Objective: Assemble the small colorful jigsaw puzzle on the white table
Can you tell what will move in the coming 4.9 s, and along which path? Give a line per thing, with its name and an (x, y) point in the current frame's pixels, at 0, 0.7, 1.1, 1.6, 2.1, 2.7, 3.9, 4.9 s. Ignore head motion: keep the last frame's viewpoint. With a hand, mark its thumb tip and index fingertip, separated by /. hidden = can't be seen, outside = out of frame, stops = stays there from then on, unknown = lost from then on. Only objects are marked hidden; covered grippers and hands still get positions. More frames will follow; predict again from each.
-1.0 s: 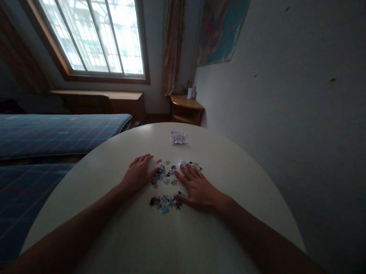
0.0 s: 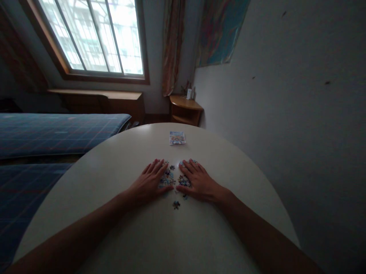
pile of colorful jigsaw pieces: (174, 177) (175, 168) (175, 163) (178, 161) (177, 159) stops
blue jigsaw piece: hidden hidden hidden hidden (164, 171) (168, 175) (171, 180) (172, 180)
left hand: (173, 187)/(168, 165) (173, 176)/(171, 161) (170, 164)/(171, 155) (169, 171)/(167, 155) (159, 166)/(164, 162) (165, 180)/(173, 178) (162, 179)/(171, 178) (167, 184)/(173, 184)
right hand: (176, 188)/(179, 166) (169, 180)/(173, 160) (173, 171)/(176, 157) (184, 165)/(191, 153) (172, 177)/(168, 169) (176, 179)/(172, 172) (177, 181)/(171, 175) (178, 183)/(174, 167)

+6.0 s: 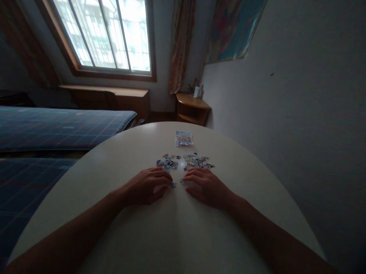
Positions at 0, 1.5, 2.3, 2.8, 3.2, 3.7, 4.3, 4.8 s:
left hand: (166, 188)/(173, 189) (165, 177)/(165, 179) (164, 173)/(168, 164) (166, 170)/(170, 160) (165, 170)/(168, 163) (168, 170)/(171, 162) stops
right hand: (188, 189)/(182, 183) (198, 169)/(198, 168) (196, 167)/(196, 163) stops

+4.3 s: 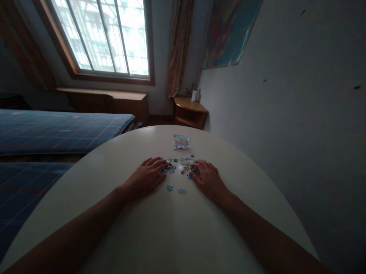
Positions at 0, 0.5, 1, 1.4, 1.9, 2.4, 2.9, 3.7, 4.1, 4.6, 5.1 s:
blue patterned jigsaw piece: hidden hidden (186, 175) (192, 191) (194, 192) (194, 192) (194, 192) (194, 192) hidden hidden hidden
light blue jigsaw piece: hidden hidden hidden hidden hidden hidden hidden (203, 181) (188, 186) (186, 191) (189, 192)
left hand: (165, 175)/(169, 165) (165, 176)/(169, 164) (175, 199)/(186, 181) (175, 211)/(187, 197) (174, 210)/(186, 198) (174, 207)/(183, 201) (174, 206)/(182, 201) (170, 208)/(183, 198) (171, 208)/(184, 200) (170, 202)/(186, 192) (171, 201)/(183, 202)
right hand: (191, 172)/(191, 166) (192, 172)/(192, 165) (188, 178)/(187, 178) (196, 192)/(198, 199) (202, 182)/(198, 175) (197, 174)/(197, 159) (197, 176)/(194, 174) (205, 181)/(202, 184) (192, 190)/(184, 184) (190, 200)/(183, 197) (193, 193)/(189, 192)

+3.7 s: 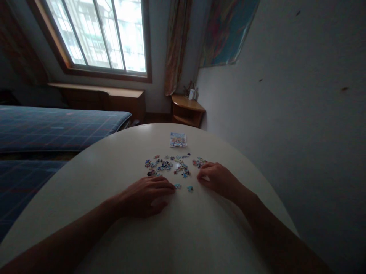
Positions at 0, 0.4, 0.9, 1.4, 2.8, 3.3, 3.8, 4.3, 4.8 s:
light blue jigsaw piece: (199, 177) (183, 182) (182, 187) stops
left hand: (166, 204)/(178, 194) (166, 204)/(180, 196) (165, 199)/(182, 188) (167, 197)/(178, 198) (171, 204)/(182, 192) (169, 205)/(184, 191) (163, 187)/(169, 187) (164, 188)/(166, 190) (164, 187)/(166, 190)
right hand: (201, 178)/(198, 181) (187, 186)/(180, 181) (186, 196)/(178, 194) (189, 189)/(185, 189) (184, 189)/(184, 190) (194, 190)/(191, 186) (210, 172)/(208, 170) (215, 165)/(215, 167) (204, 167)/(201, 163)

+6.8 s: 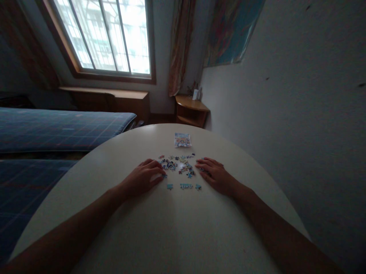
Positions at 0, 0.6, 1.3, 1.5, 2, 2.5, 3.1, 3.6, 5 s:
left hand: (163, 178)/(165, 177) (155, 168)/(156, 167) (153, 165)/(156, 157) (150, 165)/(155, 158) (153, 165)/(157, 162) (160, 173)/(167, 172) (160, 169)/(162, 171) (162, 170)/(164, 168) (173, 184)/(177, 180)
right hand: (201, 172)/(194, 166) (201, 172)/(194, 166) (201, 172)/(195, 166) (201, 172)/(195, 166) (201, 172)/(195, 166) (201, 173)/(195, 166) (201, 172)/(195, 166) (201, 171)/(196, 167) (187, 196)/(181, 190)

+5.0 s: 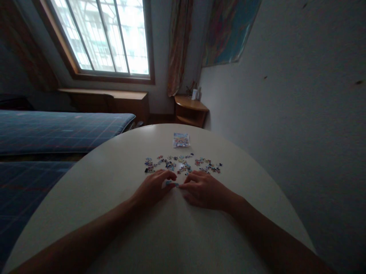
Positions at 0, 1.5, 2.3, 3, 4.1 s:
left hand: (172, 184)/(175, 179) (166, 187)/(172, 184) (168, 185)/(175, 188) (170, 188)/(176, 189) (167, 187)/(172, 188)

